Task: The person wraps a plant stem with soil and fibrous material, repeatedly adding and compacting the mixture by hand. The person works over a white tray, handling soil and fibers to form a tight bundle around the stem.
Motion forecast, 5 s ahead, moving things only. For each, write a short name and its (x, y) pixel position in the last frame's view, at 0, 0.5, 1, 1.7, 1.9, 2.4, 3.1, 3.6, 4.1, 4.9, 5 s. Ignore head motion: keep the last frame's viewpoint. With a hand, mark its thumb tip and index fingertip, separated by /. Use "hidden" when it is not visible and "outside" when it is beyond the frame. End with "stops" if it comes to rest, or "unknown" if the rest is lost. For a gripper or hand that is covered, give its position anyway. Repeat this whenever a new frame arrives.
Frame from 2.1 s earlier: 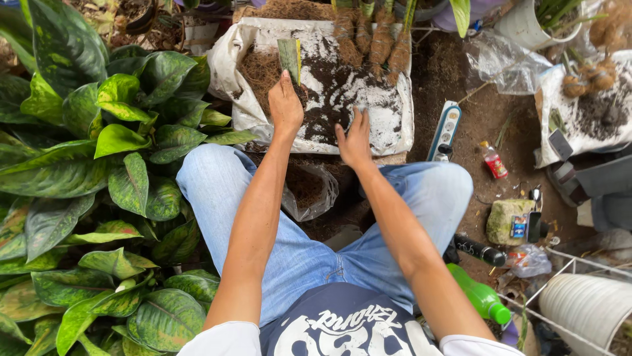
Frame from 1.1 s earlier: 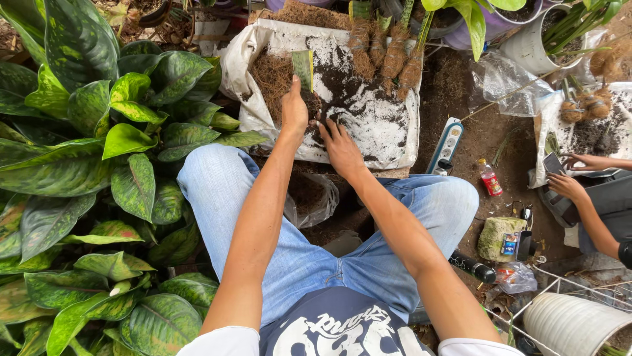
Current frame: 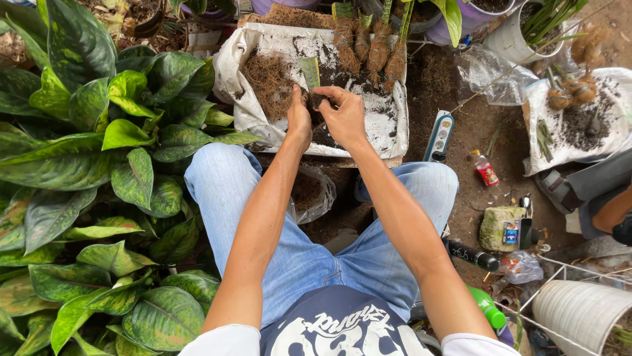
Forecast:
snake plant cutting with soil ball: (313, 81) (314, 78) (300, 84) (289, 79) (281, 78) (276, 83) (292, 89) (311, 83) (309, 77) (308, 89) (310, 88)
left hand: (293, 73)/(317, 79) (295, 70)/(319, 76) (285, 75)/(315, 88) (276, 81)/(302, 84) (269, 82)/(295, 85) (263, 85)/(288, 88) (277, 80)/(310, 88) (299, 78)/(316, 81) (296, 72)/(315, 74) (294, 81)/(317, 94) (297, 81)/(319, 95)
right hand: (321, 100)/(314, 89) (326, 96)/(317, 86) (337, 96)/(340, 83) (304, 128)/(315, 100) (310, 109)/(322, 79) (300, 139)/(306, 108) (318, 130)/(315, 122) (325, 91)/(322, 85) (319, 93)/(314, 82) (329, 99)/(324, 97) (328, 94)/(317, 94)

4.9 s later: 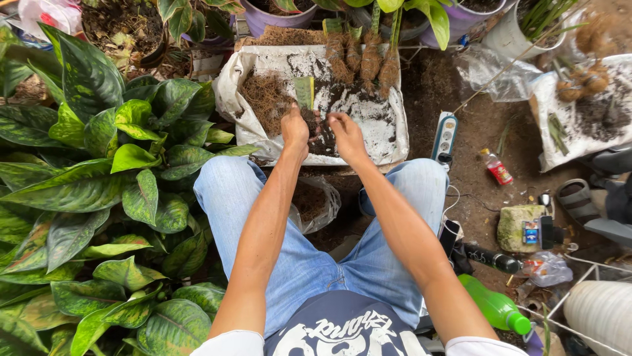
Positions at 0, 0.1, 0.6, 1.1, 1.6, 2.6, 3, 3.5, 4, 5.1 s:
snake plant cutting with soil ball: (306, 102) (308, 101) (320, 97) (311, 100) (331, 104) (334, 106) (345, 110) (372, 105) (362, 100) (370, 100)
left hand: (292, 96)/(316, 106) (295, 96)/(317, 107) (306, 95)/(324, 98) (298, 99)/(317, 99) (312, 103)/(332, 122) (317, 101)/(326, 85) (315, 97)/(318, 79) (296, 98)/(297, 85) (343, 115)/(332, 101) (332, 119)/(333, 120)
right hand: (327, 110)/(322, 108) (325, 106)/(316, 106) (319, 98)/(316, 93) (328, 93)/(338, 83) (321, 106)/(328, 91) (324, 105)/(310, 107) (325, 108)/(314, 111) (361, 84)/(353, 109) (347, 92)/(334, 98) (353, 84)/(343, 87)

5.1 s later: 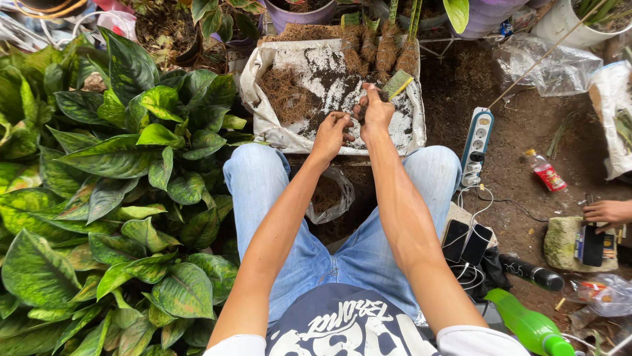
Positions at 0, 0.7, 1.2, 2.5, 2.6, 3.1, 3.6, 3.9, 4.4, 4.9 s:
snake plant cutting with soil ball: (389, 92) (394, 92) (390, 93) (386, 89) (387, 86) (392, 55) (372, 66) (348, 62) stops
left hand: (349, 111)/(353, 114) (239, 205)/(237, 193) (291, 255)/(287, 248) (197, 153)/(199, 153) (200, 122)/(202, 120) (342, 56)/(346, 56) (373, 72)/(379, 85) (354, 65)/(360, 82) (335, 61)/(357, 91) (329, 64)/(349, 94)
right hand: (370, 77)/(362, 80) (372, 81)/(365, 83) (368, 85)/(362, 88) (365, 86)/(362, 87) (366, 86)/(360, 85) (368, 58)/(361, 56) (388, 69)/(376, 56) (370, 65)/(370, 56) (351, 74)/(338, 72) (347, 80)/(338, 83)

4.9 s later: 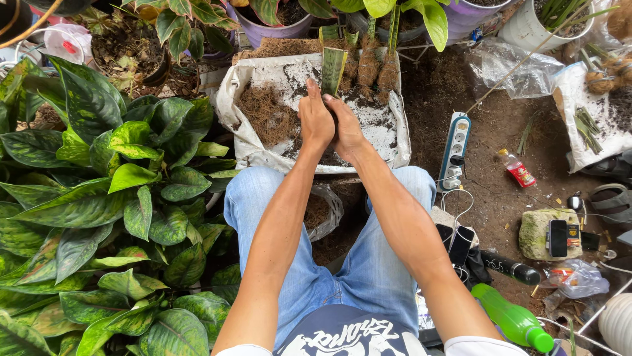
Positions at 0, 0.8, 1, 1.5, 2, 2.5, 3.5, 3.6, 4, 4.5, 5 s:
snake plant cutting with soil ball: (332, 80) (327, 79) (328, 78) (295, 71) (284, 66) (312, 64) (325, 66) (321, 67) (314, 67) (270, 80) (272, 84)
left hand: (310, 81)/(331, 108) (303, 75)/(332, 96) (311, 77)/(337, 96) (284, 65)/(311, 95) (270, 59)/(306, 85) (295, 63)/(330, 94) (310, 66)/(343, 97) (305, 64)/(338, 97) (298, 63)/(333, 93) (276, 71)/(282, 93) (277, 77)/(288, 95)
right hand: (328, 95)/(319, 97) (338, 97)/(319, 95) (334, 91)/(323, 85) (349, 115)/(353, 107) (332, 158)/(330, 154) (271, 242)/(270, 243) (269, 250)/(268, 251) (268, 249)/(267, 250) (263, 249)/(262, 250) (297, 176)/(300, 172) (304, 152)/(325, 122)

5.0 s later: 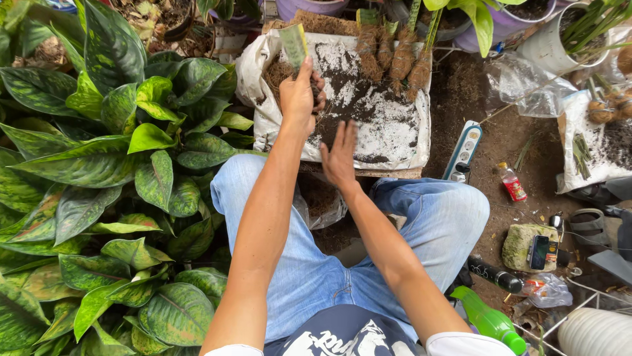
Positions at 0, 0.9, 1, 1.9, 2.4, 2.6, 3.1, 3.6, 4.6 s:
snake plant cutting with soil ball: (300, 61) (318, 65) (321, 67) (333, 71) (332, 70) (324, 65) (308, 66) (344, 70) (334, 68)
left hand: (307, 55)/(315, 76) (304, 55)/(328, 77) (308, 55)/(334, 76) (344, 68)/(356, 67) (339, 69)/(353, 66) (330, 62)/(347, 70) (323, 57)/(330, 71) (357, 72)/(356, 91) (319, 55)/(344, 81)
right hand: (316, 138)/(344, 110) (325, 152)/(317, 130) (338, 153)/(320, 133) (367, 79)/(368, 67) (348, 102)/(350, 75) (341, 108)/(344, 75) (347, 106)/(349, 80) (352, 93)/(355, 82) (349, 91)/(334, 81)

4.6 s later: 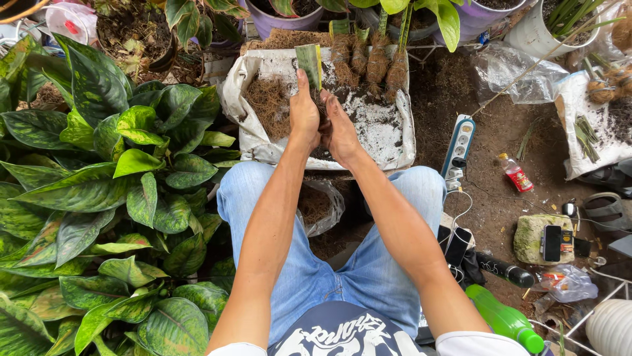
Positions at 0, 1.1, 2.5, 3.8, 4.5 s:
snake plant cutting with soil ball: (313, 79) (301, 94) (319, 107) (337, 84) (335, 80)
left hand: (296, 68)/(324, 90) (291, 76)/(305, 92) (299, 73)/(314, 88) (320, 63)/(341, 95) (315, 71)/(345, 98)
right hand: (330, 99)/(316, 91) (301, 96)/(294, 83) (317, 93)/(307, 91) (345, 93)/(322, 92) (335, 94)/(325, 87)

